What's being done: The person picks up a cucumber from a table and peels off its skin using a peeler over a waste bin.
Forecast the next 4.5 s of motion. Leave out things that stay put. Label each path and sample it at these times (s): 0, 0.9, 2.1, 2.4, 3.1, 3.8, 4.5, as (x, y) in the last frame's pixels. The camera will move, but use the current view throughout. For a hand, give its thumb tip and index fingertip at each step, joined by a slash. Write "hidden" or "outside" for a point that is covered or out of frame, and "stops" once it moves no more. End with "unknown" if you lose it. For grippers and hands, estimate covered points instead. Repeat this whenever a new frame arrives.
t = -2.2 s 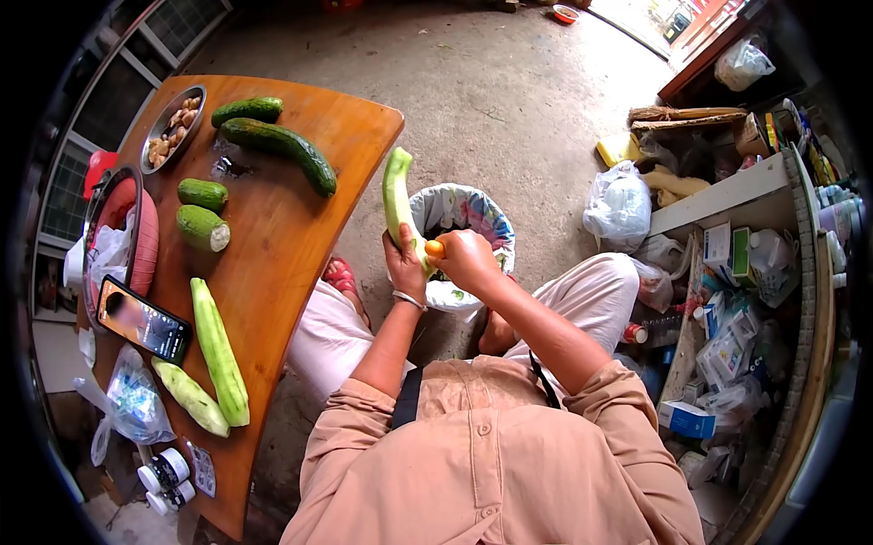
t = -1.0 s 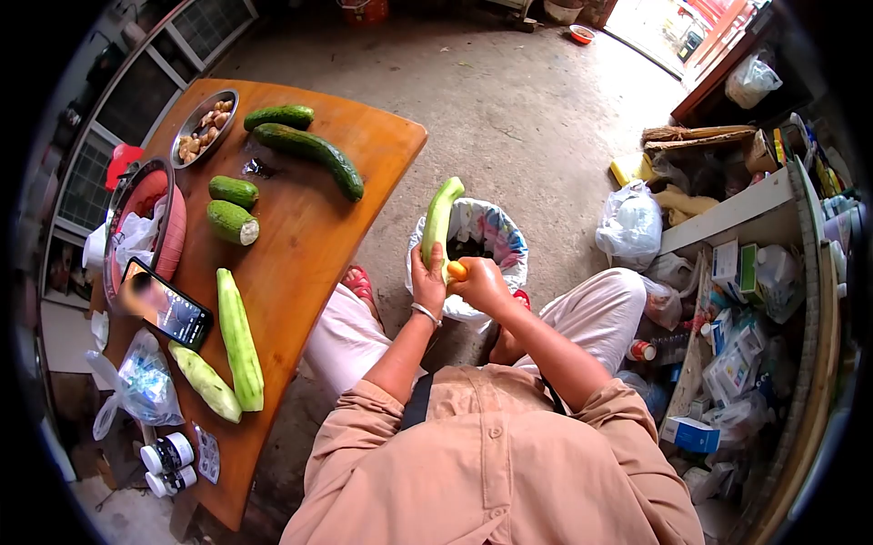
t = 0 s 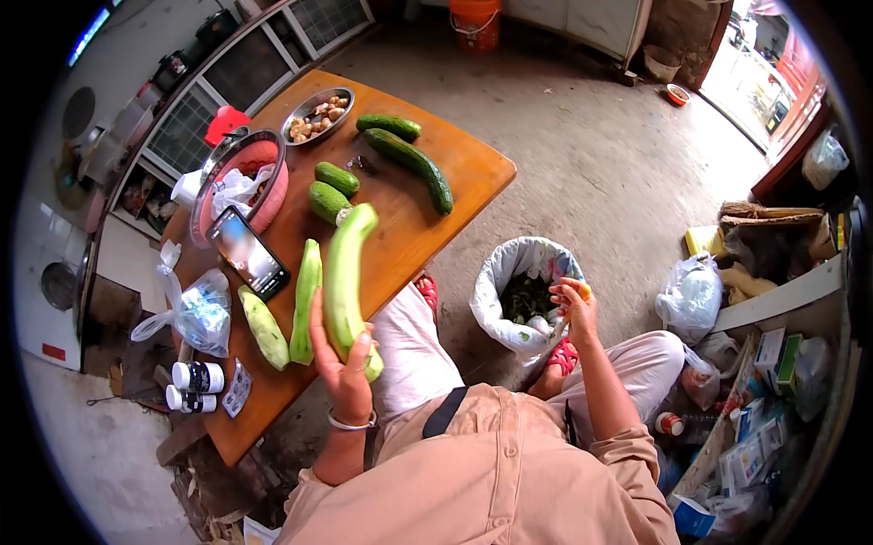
large pale peeled cucumber: (342, 289) (338, 264) stops
long green cucumber: (415, 161) (415, 161) (514, 295) (514, 294) (498, 324) (500, 328) (502, 308)
orange-handled peeler: (576, 294) (578, 300) (616, 315) (569, 295) (527, 288) (535, 280) (576, 263)
left hand: (367, 337)/(322, 293) (383, 264)/(373, 224) (496, 295)/(519, 298) (501, 287)/(516, 294) (499, 294)/(515, 301) (500, 305)/(514, 311) (484, 301)/(496, 311)
right hand: (566, 286)/(562, 280) (569, 291)/(566, 283) (650, 289)/(635, 290) (596, 266)/(575, 277) (542, 254)/(527, 270) (539, 252)/(530, 263) (584, 239)/(576, 247)

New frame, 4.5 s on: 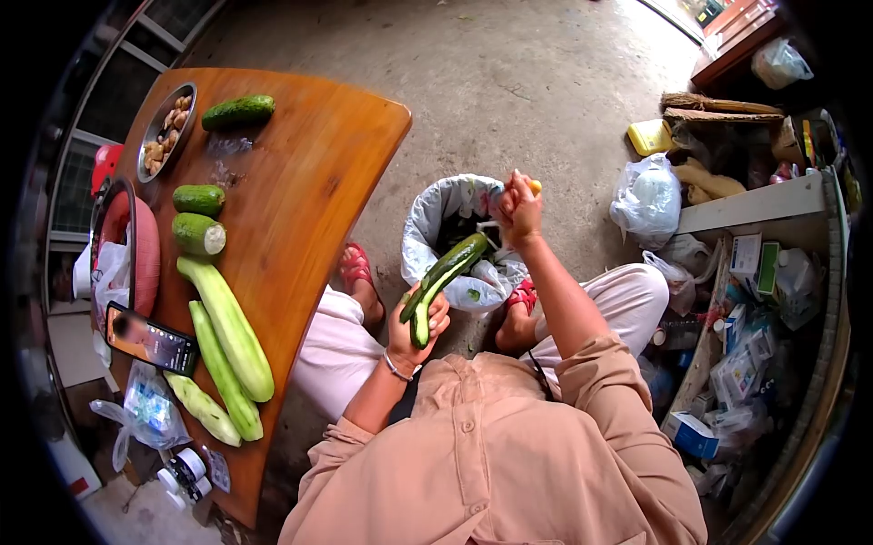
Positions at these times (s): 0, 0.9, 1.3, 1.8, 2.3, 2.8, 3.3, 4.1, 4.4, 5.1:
long green cucumber: (439, 277) (431, 266) (436, 260) (443, 293) (446, 264) (423, 266) (422, 268) (445, 273) (434, 268) (447, 251)
orange-handled peeler: (516, 203) (491, 231) (479, 251) (474, 239) (527, 188) (480, 241) (497, 215) (529, 195) (523, 217) (471, 261)
left hand: (416, 284)/(433, 293) (412, 270)/(431, 272) (418, 264)/(441, 270) (433, 275)/(456, 283) (421, 276)/(440, 288) (405, 274)/(427, 274) (402, 272)/(424, 286) (420, 283)/(440, 297) (416, 274)/(436, 280) (438, 266)/(459, 258)
right hand: (520, 172)/(512, 183) (477, 238)/(484, 233) (471, 216)/(454, 233) (470, 200)/(458, 212) (520, 159)/(515, 169) (457, 247)/(467, 251) (466, 207)/(480, 223) (529, 161)/(532, 181) (529, 182)/(524, 201) (472, 217)/(471, 245)

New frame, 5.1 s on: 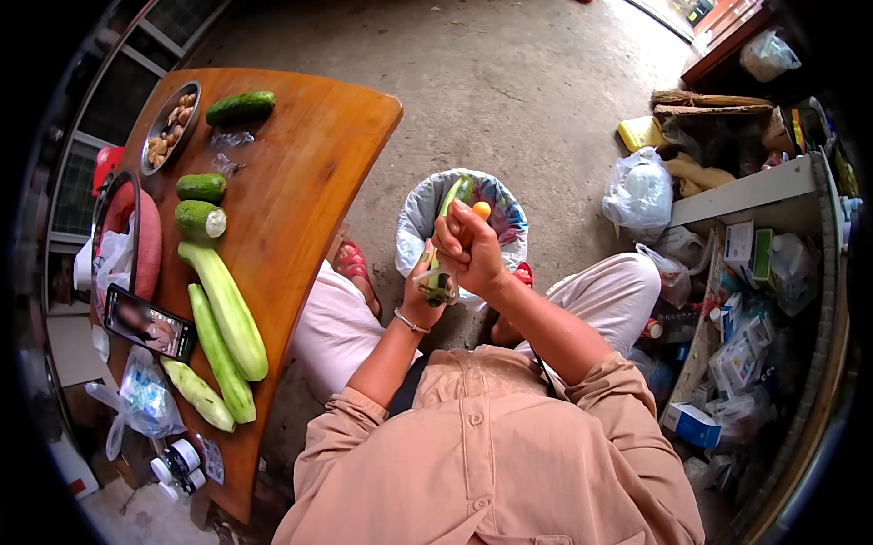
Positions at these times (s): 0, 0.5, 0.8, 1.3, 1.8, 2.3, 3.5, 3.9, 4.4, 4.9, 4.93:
long green cucumber: (439, 238) (447, 262) (441, 255) (433, 268) (433, 262) (433, 252) (442, 223) (446, 263) (435, 263) (434, 278) (434, 277)
orange-handled peeler: (461, 243) (484, 207) (517, 174) (461, 226) (465, 223) (510, 198) (465, 233) (485, 206) (521, 173) (465, 222) (465, 222)
left hand: (431, 254)/(451, 246) (434, 254)/(455, 263) (420, 259)/(442, 267) (420, 260)/(441, 268) (419, 256)/(442, 263) (416, 254)/(439, 269) (431, 224)/(462, 218) (438, 245)/(462, 243) (416, 255)/(443, 265) (427, 260)/(446, 261) (427, 259)/(446, 261)
right hand: (461, 201)/(460, 227) (486, 170)/(483, 192) (518, 142)/(516, 161) (457, 191)/(459, 215) (461, 189)/(462, 213) (518, 164)/(513, 186) (462, 195)/(463, 218) (488, 165)/(485, 188) (526, 137)/(521, 154) (462, 186)/(464, 210) (464, 185)/(466, 208)

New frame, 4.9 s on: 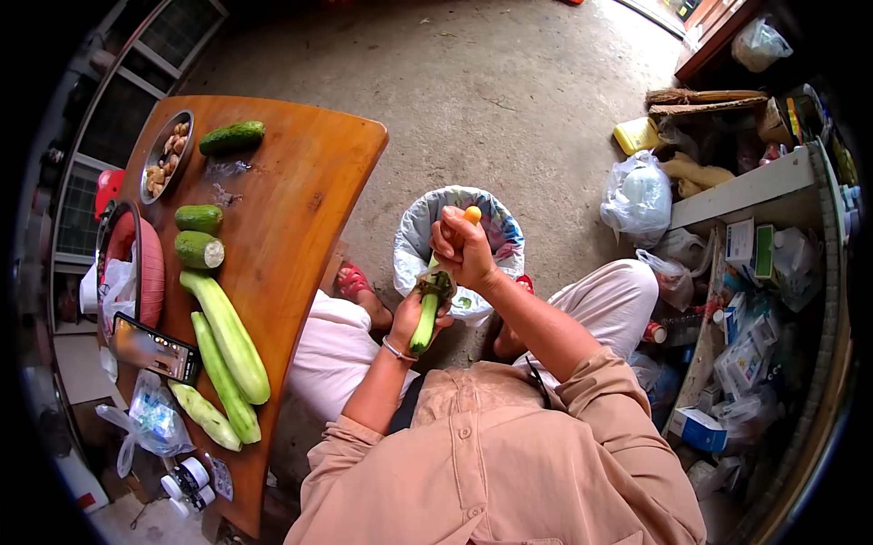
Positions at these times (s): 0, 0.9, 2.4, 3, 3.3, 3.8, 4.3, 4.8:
long green cucumber: (430, 297) (419, 288) (447, 277) (431, 288) (426, 281) (426, 283) (440, 296) (428, 286)
orange-handled peeler: (456, 243) (503, 220) (473, 248) (504, 201) (457, 245) (483, 231) (486, 217) (498, 232)
left hand: (422, 279)/(442, 280) (403, 277)/(429, 282) (436, 262)/(459, 262) (416, 273)/(441, 280) (409, 266)/(428, 262) (406, 266)/(427, 257) (425, 277)/(442, 263) (413, 264)/(440, 270)
right hand: (453, 205)/(457, 229) (502, 186)/(500, 206) (474, 207)/(472, 228) (507, 167)/(507, 183) (435, 248)/(442, 253) (462, 212)/(460, 224) (486, 184)/(479, 196) (500, 198)/(491, 210)

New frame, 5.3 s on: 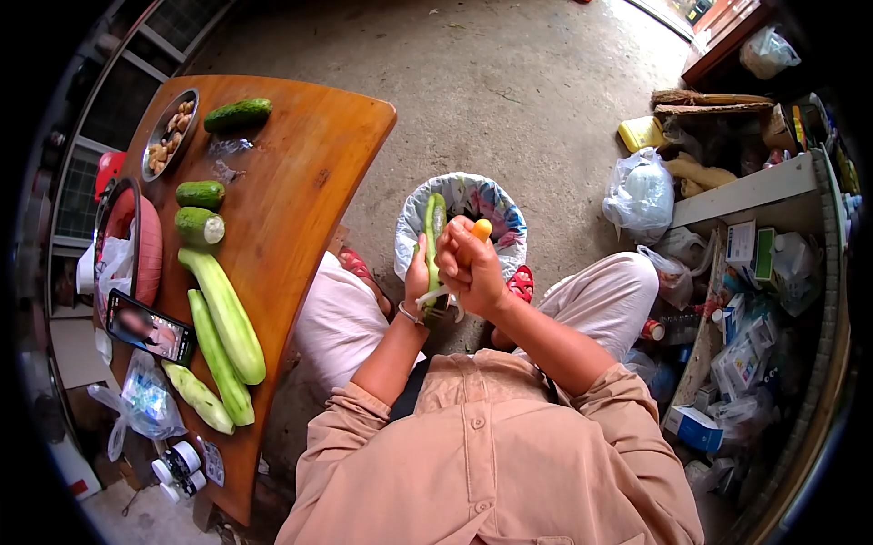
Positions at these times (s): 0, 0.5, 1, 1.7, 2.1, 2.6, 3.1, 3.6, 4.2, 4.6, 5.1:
long green cucumber: (432, 255) (450, 278) (428, 269) (430, 275) (440, 283) (431, 275) (444, 292) (434, 273) (422, 274) (430, 282) (436, 294)
orange-handled peeler: (461, 259) (494, 195) (462, 236) (482, 206) (495, 197) (487, 235) (468, 234) (509, 184) (484, 224) (457, 269) (458, 232)
left hand: (421, 229)/(456, 225) (439, 251)/(466, 263) (411, 245)/(439, 252) (413, 250)/(443, 265) (423, 258)/(454, 266) (416, 244)/(443, 242) (434, 253)/(460, 263) (417, 246)/(444, 261) (406, 246)/(430, 251) (423, 255)/(448, 252) (431, 259)/(450, 260)
right hand: (459, 222)/(451, 238) (495, 158)/(486, 171) (434, 241)/(447, 249) (455, 194)/(458, 209) (496, 163)/(488, 173) (487, 201)/(477, 215) (465, 195)/(461, 209) (506, 152)/(502, 163) (472, 229)/(482, 224) (443, 237)/(435, 253) (453, 194)/(444, 206)

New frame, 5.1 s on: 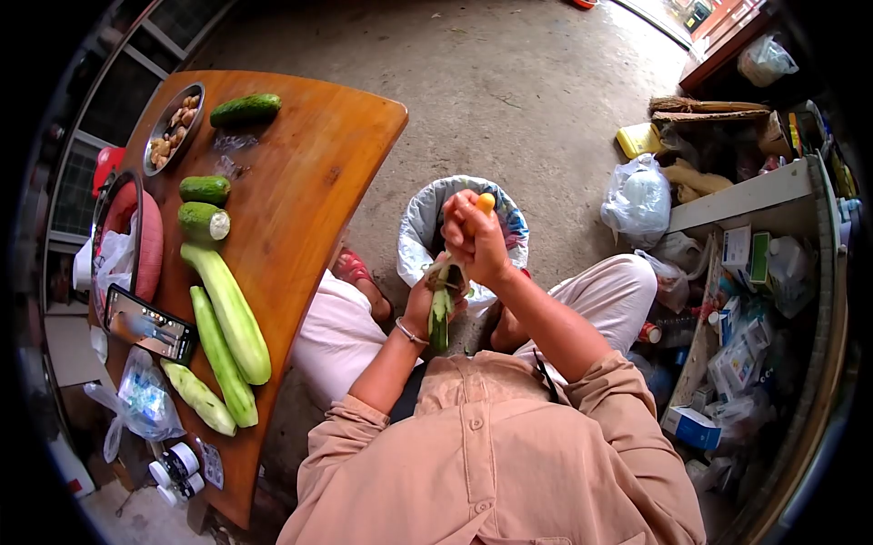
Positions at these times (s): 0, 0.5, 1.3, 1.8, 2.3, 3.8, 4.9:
long green cucumber: (441, 294) (440, 284) (434, 291) (437, 284) (437, 281) (440, 279) (432, 278)
orange-handled peeler: (467, 233) (473, 208) (467, 227) (499, 190) (504, 198) (488, 225) (484, 236)
right hand: (462, 195)/(453, 207) (474, 168)/(463, 179) (462, 193)/(453, 210) (505, 155)/(493, 166) (510, 164)/(501, 176) (459, 222)/(461, 219) (456, 222)/(462, 222)

